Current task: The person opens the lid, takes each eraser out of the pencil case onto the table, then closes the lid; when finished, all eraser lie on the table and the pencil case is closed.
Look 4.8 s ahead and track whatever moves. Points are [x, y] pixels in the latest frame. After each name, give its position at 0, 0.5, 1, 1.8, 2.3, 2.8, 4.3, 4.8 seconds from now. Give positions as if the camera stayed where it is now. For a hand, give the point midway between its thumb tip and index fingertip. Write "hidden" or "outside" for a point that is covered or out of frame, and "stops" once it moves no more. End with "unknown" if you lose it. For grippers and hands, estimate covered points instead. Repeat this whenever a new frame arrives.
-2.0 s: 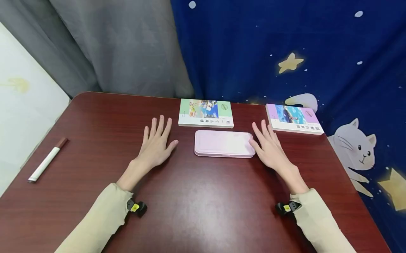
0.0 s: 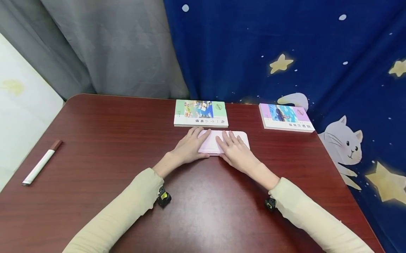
pink pencil case with hinged lid: [219, 141] [220, 141] [221, 141] [221, 138] [221, 132] [221, 128] stops
left hand: [207, 143] [206, 143] [206, 143] [196, 136] [192, 131] [191, 123] [192, 138] [192, 137]
right hand: [215, 146] [215, 145] [215, 146] [242, 138] [243, 132] [243, 128] stops

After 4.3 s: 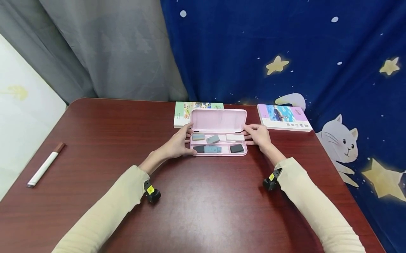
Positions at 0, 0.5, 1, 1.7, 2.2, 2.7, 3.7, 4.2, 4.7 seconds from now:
left hand: [192, 138] [192, 138] [192, 138] [192, 138] [191, 138] [192, 138] [191, 138] [191, 136] [200, 131]

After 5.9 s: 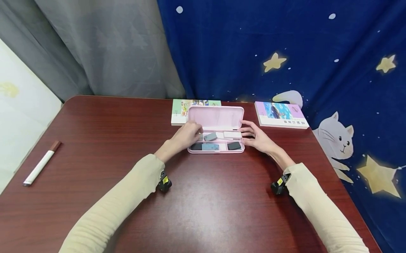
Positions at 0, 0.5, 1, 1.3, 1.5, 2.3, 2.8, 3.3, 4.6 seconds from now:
narrow gray eraser: [199, 135] [196, 134] [188, 132] [184, 134] [182, 136] stops
left hand: [196, 134] [194, 130] [184, 128] [179, 131] [178, 133] [178, 133] [176, 133] [181, 126] [211, 134]

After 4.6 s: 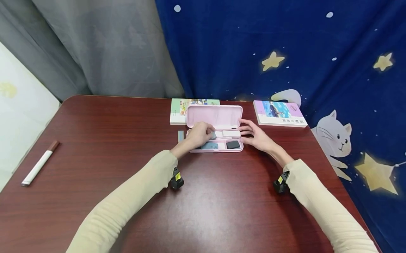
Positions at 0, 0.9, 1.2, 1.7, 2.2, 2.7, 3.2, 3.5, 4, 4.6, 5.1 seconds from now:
wide gray eraser: [212, 135] [205, 132] [196, 131] [172, 131] [168, 135] stops
left hand: [210, 133] [201, 127] [192, 127] [168, 127] [162, 132] [165, 134] [166, 134] [165, 134] [164, 135] [168, 130] [198, 136]

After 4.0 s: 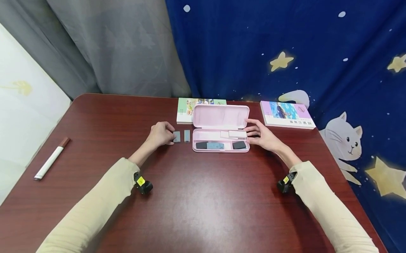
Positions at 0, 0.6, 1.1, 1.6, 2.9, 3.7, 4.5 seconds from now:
blue eraser: [213, 145] [213, 145] [213, 145] [215, 146] [210, 138] [185, 131] [166, 135]
left hand: [171, 134] [174, 129] [204, 135] [212, 143] [207, 132] [181, 127] [162, 132]

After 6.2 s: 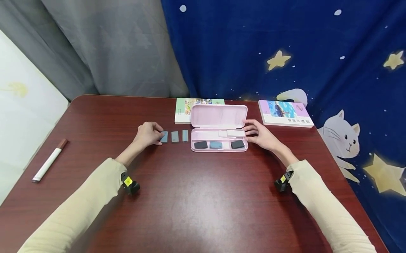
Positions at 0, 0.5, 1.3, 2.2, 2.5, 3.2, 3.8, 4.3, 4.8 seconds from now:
black eraser: [237, 144] [237, 144] [237, 144] [237, 144] [241, 144] [242, 144] [238, 140] [230, 136] [205, 130]
left hand: [159, 133] [164, 126] [212, 133] [236, 140] [237, 141] [238, 142] [236, 136] [226, 133] [202, 127]

